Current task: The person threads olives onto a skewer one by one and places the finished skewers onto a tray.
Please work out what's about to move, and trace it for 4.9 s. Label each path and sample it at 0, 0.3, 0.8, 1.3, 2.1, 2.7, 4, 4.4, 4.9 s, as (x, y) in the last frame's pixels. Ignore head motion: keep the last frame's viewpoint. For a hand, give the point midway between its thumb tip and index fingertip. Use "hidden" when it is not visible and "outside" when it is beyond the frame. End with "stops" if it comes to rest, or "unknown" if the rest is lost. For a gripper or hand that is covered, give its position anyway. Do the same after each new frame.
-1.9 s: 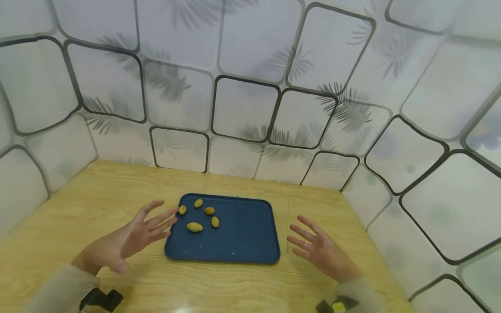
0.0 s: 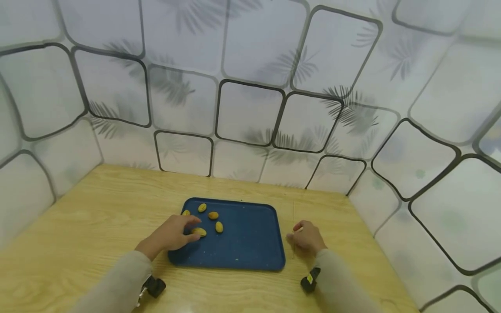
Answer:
thin wooden skewer: (293, 226) (292, 225) (289, 225) (289, 225) (292, 227) (290, 225) (288, 222) (288, 226) (273, 230)
large yellow olive: (199, 232) (199, 232) (198, 234) (195, 232) (189, 230) (190, 228) (192, 222) (189, 214) (191, 208)
left hand: (201, 230) (201, 232) (201, 238) (197, 234) (190, 232) (191, 229) (193, 223) (191, 211) (195, 204)
right hand: (291, 234) (291, 235) (299, 238) (302, 242) (301, 241) (285, 238) (282, 236) (283, 236) (274, 244)

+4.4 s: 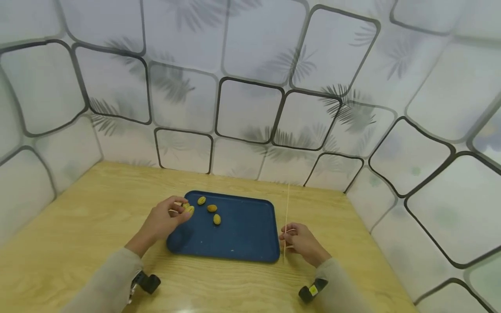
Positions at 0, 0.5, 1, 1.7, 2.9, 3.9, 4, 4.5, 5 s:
thin wooden skewer: (287, 222) (273, 226) (258, 230) (241, 232) (245, 227) (245, 221) stops
large yellow olive: (189, 210) (193, 205) (196, 201) (200, 204) (200, 203) (199, 202) stops
left hand: (191, 208) (195, 200) (199, 195) stops
right hand: (282, 233) (273, 240) (266, 250) (264, 255) (268, 241) (274, 234) stops

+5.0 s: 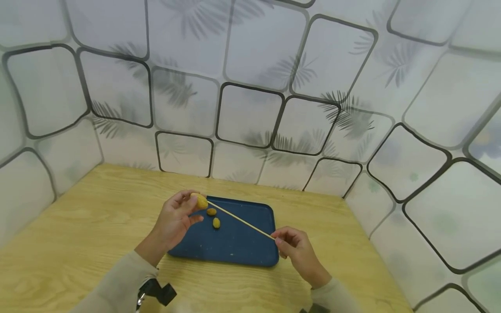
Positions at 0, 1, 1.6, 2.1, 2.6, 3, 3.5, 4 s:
thin wooden skewer: (245, 223) (242, 221) (239, 220) (238, 220) (237, 219) (236, 218) (235, 217) (231, 214)
large yellow olive: (200, 202) (203, 205) (205, 206) (205, 207) (208, 209) (211, 209) (212, 209) (215, 208)
left hand: (199, 195) (204, 201) (204, 201) (205, 203) (207, 205) (210, 205) (211, 205) (215, 204)
right hand: (273, 239) (270, 235) (268, 233) (264, 230) (264, 231) (264, 229) (261, 228) (258, 225)

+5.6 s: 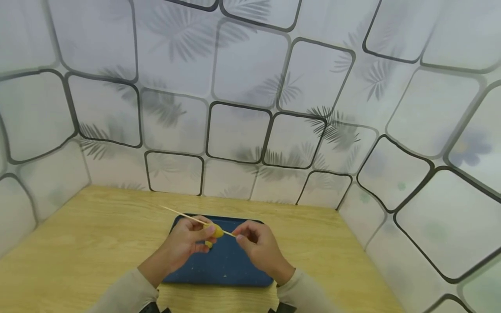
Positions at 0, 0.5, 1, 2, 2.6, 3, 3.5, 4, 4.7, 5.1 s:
thin wooden skewer: (211, 226) (208, 224) (210, 215) (202, 217) (202, 217) (198, 216) (200, 216) (198, 218) (205, 218) (226, 220)
large yellow olive: (216, 231) (220, 232) (214, 220) (216, 228) (221, 231) (226, 236) (229, 236) (227, 236) (232, 235) (248, 237)
left hand: (216, 226) (221, 227) (213, 216) (218, 226) (224, 228) (228, 232) (230, 232) (228, 233) (226, 232) (211, 227)
right hand: (234, 236) (233, 233) (244, 237) (244, 243) (242, 243) (237, 243) (239, 244) (238, 243) (244, 243) (258, 246)

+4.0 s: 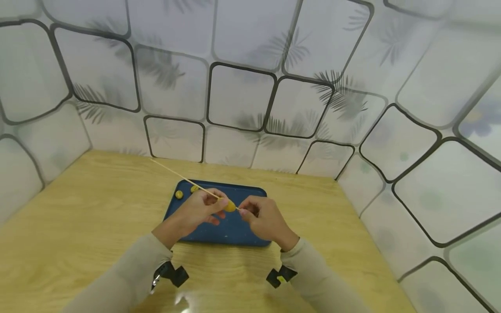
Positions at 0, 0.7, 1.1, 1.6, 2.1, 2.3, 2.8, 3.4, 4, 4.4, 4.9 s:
thin wooden skewer: (200, 187) (207, 188) (227, 189) (241, 192) (250, 196) (251, 196) (251, 200) (251, 202) (248, 204) (244, 207) (243, 207)
large yellow olive: (229, 205) (233, 204) (249, 206) (263, 209) (271, 212) (272, 213) (271, 217) (271, 217) (270, 220) stops
small yellow olive: (210, 210) (210, 210) (210, 210) (210, 210) (210, 210) (210, 210) (210, 205) (209, 199) (204, 186) (200, 182) (198, 181)
left hand: (230, 202) (227, 201) (212, 196) (196, 193) (206, 194) (211, 196) (213, 206) (214, 199) (207, 181) (204, 179) (201, 178)
right hand: (239, 212) (245, 212) (259, 215) (272, 219) (279, 223) (280, 223) (279, 225) (279, 228) (279, 230) stops

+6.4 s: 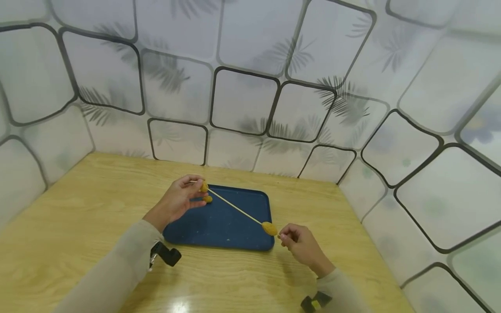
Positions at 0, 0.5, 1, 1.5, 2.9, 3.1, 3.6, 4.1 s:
thin wooden skewer: (242, 211) (238, 210) (237, 210) (236, 207) (226, 205) (225, 205) (223, 203) (221, 202)
large yellow olive: (269, 229) (265, 228) (264, 229) (263, 225) (247, 218) (247, 218) (244, 217) (243, 216)
small yellow olive: (204, 187) (200, 185) (203, 188) (206, 191) (209, 199) (211, 199) (216, 202) (219, 204)
left hand: (204, 181) (202, 180) (205, 181) (208, 185) (213, 193) (215, 194) (219, 195) (224, 198)
right hand: (279, 236) (274, 237) (273, 238) (273, 233) (258, 224) (257, 224) (255, 222) (254, 221)

